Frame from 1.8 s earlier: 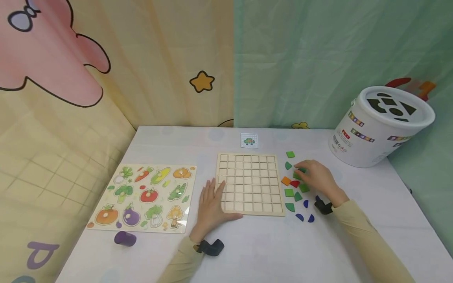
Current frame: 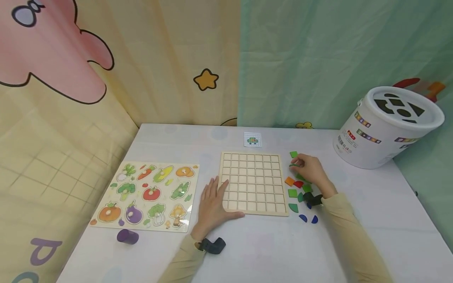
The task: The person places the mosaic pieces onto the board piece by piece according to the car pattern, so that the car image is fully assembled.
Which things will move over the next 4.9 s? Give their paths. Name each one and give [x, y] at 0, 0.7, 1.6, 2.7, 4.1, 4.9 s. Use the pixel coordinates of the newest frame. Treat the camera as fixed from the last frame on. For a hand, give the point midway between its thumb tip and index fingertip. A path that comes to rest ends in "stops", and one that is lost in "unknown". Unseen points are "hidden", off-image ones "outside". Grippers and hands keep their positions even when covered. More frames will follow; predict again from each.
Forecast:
dark green quarter-circle tile: [292, 165] [256, 170] [243, 171] stops
right hand: [291, 167] [256, 171] [242, 170] [243, 171] [294, 155] [294, 163]

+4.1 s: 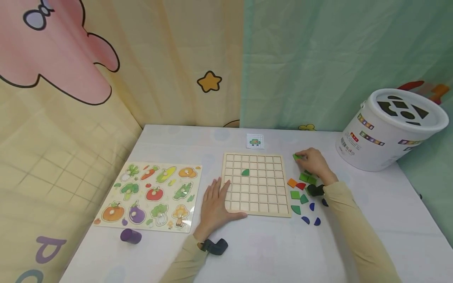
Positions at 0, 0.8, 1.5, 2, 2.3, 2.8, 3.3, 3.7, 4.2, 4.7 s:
light green square tile: [297, 157] [296, 163] [296, 164] [286, 163] [271, 169] [257, 171] stops
right hand: [297, 157] [297, 164] [298, 164] [286, 164] [272, 171] [257, 172] [253, 172] [254, 170] [254, 171] [263, 174]

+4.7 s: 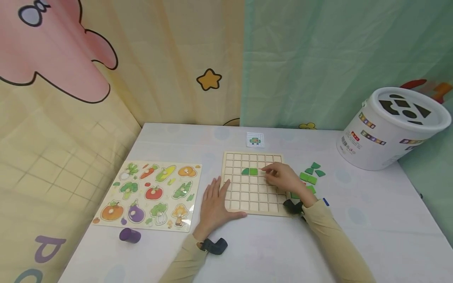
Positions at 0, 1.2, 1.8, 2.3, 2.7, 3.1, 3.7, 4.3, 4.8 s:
dark green quarter-circle tile: [320, 172] [319, 171] [320, 174] [321, 176] [324, 178] [303, 173] [268, 172] [261, 172] [260, 172]
right hand: [263, 173] [317, 172] [321, 175] [322, 179] [325, 181] [305, 175] [268, 172] [260, 171] [261, 172]

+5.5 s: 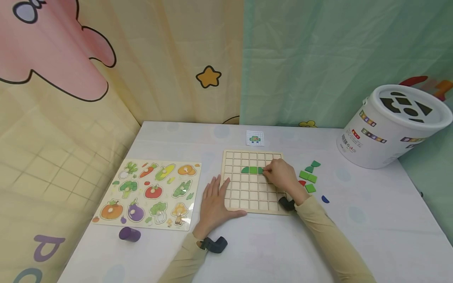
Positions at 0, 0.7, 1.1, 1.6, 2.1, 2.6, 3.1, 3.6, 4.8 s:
dark green quarter-circle tile: [309, 169] [309, 169] [309, 169] [310, 169] [311, 170] [310, 170] [287, 167] [261, 173] [241, 176]
right hand: [263, 172] [294, 169] [311, 169] [312, 171] [312, 172] [312, 171] [288, 170] [262, 175] [241, 177]

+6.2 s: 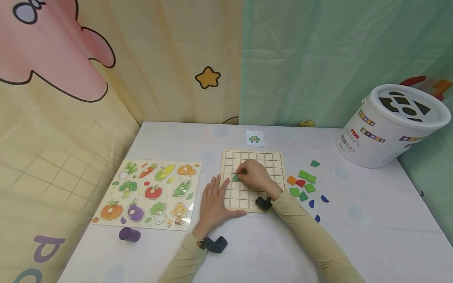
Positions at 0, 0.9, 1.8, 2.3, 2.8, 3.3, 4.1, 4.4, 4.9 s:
light green square tile: [294, 192] [294, 192] [294, 192] [294, 192] [295, 192] [295, 192] [258, 181] [249, 179] [244, 177]
right hand: [235, 176] [242, 177] [294, 189] [294, 193] [295, 194] [294, 194] [259, 184] [248, 179] [244, 177]

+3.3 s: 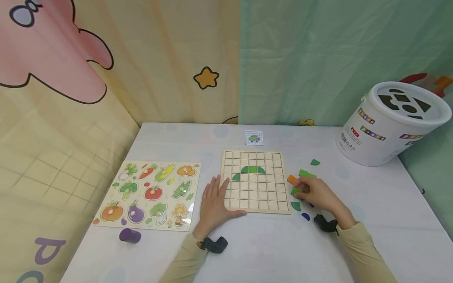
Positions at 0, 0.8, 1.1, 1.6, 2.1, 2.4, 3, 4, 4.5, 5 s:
light green square tile: [295, 191] [257, 181] [248, 179] [243, 177] stops
right hand: [294, 193] [258, 184] [248, 179] [244, 177] [244, 176] [245, 176] [251, 181] [293, 179] stops

